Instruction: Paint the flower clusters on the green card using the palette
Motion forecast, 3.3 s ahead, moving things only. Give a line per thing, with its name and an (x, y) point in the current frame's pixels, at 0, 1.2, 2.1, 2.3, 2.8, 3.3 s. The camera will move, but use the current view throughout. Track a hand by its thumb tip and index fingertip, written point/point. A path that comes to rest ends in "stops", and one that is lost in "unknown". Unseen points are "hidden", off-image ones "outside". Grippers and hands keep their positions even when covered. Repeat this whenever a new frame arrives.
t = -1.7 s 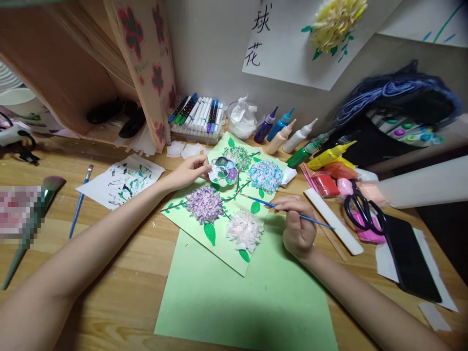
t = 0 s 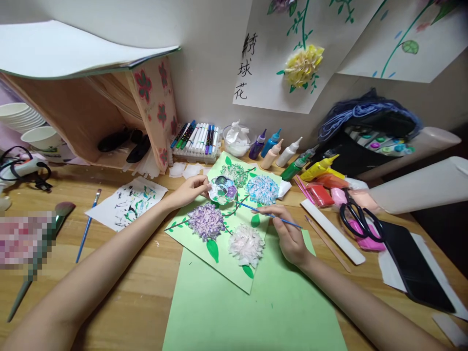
thin blue fine-tip paintbrush: (271, 215) (284, 220) stops
right hand: (274, 219)/(260, 212) (290, 214)/(288, 222) (291, 210)/(289, 219) (290, 209)/(290, 219) (286, 208)/(286, 218) (286, 211)/(283, 219)

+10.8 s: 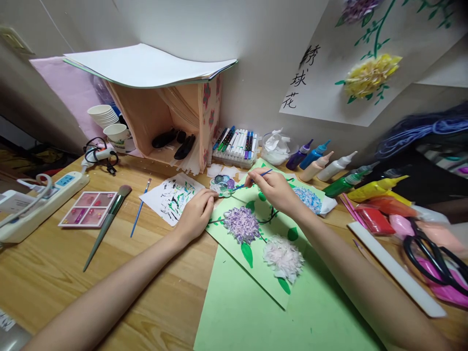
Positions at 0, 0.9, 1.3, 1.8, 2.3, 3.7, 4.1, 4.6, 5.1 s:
thin blue fine-tip paintbrush: (250, 181) (249, 183) (248, 184) (335, 203) (313, 227) (306, 223) (308, 223) (323, 221) (324, 225)
left hand: (213, 197)/(221, 198) (214, 198)/(221, 198) (214, 198)/(222, 198) (232, 243)/(243, 246) (252, 285)/(261, 290) (252, 279)/(260, 285) stops
right hand: (246, 172)/(244, 189) (246, 177)/(246, 191) (245, 176)/(243, 191) (334, 185)/(318, 209) (314, 215)/(307, 236) (303, 210)/(302, 230) (306, 212)/(304, 231) (319, 208)/(318, 227) (317, 217)/(313, 233)

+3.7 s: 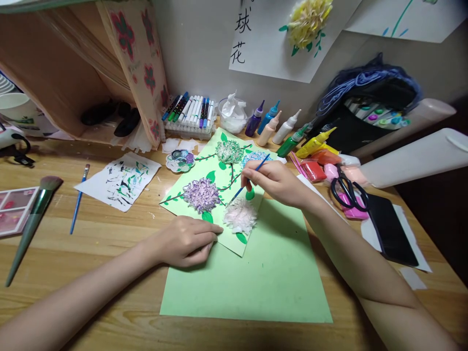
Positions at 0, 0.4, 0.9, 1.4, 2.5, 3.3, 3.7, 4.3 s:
thin blue fine-tip paintbrush: (249, 180) (249, 180) (262, 175) (262, 179) (199, 155) (200, 154) (203, 150) (265, 178)
left hand: (209, 243)/(218, 246) (209, 243)/(218, 245) (209, 243)/(217, 245) (209, 243)/(218, 245) (200, 243)/(204, 250) (163, 175)/(171, 183) (163, 175)/(171, 183) (193, 232)/(199, 239)
right hand: (244, 168)/(247, 188) (245, 169)/(249, 189) (256, 163)/(260, 183) (254, 172)/(255, 189) (195, 151)/(195, 161) (195, 151)/(194, 161) (197, 147)/(196, 156) (260, 169)/(258, 187)

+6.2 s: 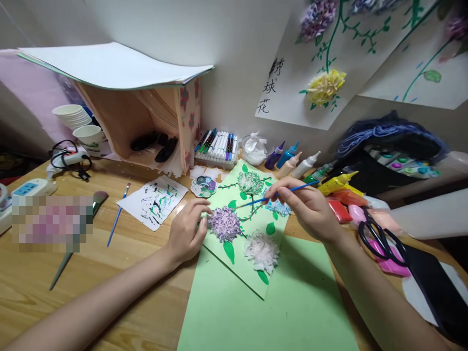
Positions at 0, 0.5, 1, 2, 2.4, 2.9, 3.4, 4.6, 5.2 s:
thin blue fine-tip paintbrush: (276, 195) (232, 180) (232, 178) (231, 182) (228, 185) (227, 186) (231, 180) (293, 226) (304, 223)
left hand: (204, 219)/(211, 216) (202, 207)/(199, 194) (202, 208)/(200, 194) (201, 206)/(201, 194) (200, 205)/(199, 194) (199, 205)/(199, 194) (199, 205)/(199, 194) (228, 276)/(230, 278) (224, 270)/(224, 274)
right hand: (276, 189)/(265, 198) (229, 177)/(224, 185) (231, 176)/(226, 182) (229, 180)/(225, 190) (225, 184)/(222, 192) (224, 184)/(218, 192) (229, 178)/(222, 186) (294, 220)/(287, 235) (301, 218)/(292, 232)

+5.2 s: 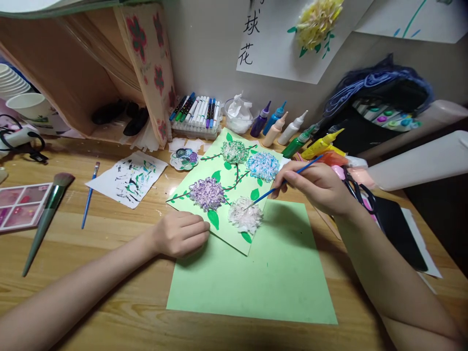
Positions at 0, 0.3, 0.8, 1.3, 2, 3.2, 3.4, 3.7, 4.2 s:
small flower-shaped paint palette: (184, 159) (184, 159) (184, 159) (184, 159) (184, 159) (219, 137) (271, 135) (284, 148) (290, 147)
thin blue fine-tip paintbrush: (282, 182) (284, 181) (283, 183) (282, 183) (304, 169) (385, 161) (401, 175) (434, 201) (399, 169)
left hand: (205, 237)/(206, 241) (204, 237)/(205, 240) (203, 236)/(207, 237) (203, 235)/(207, 237) (161, 156)/(162, 158) (205, 132)/(205, 138) (253, 127)/(253, 133) (275, 137)/(269, 142) (281, 134)/(272, 139)
right hand: (279, 177)/(271, 193) (280, 176)/(271, 192) (280, 178)/(272, 193) (281, 178)/(276, 191) (302, 165)/(291, 178) (364, 159)/(337, 171) unknown

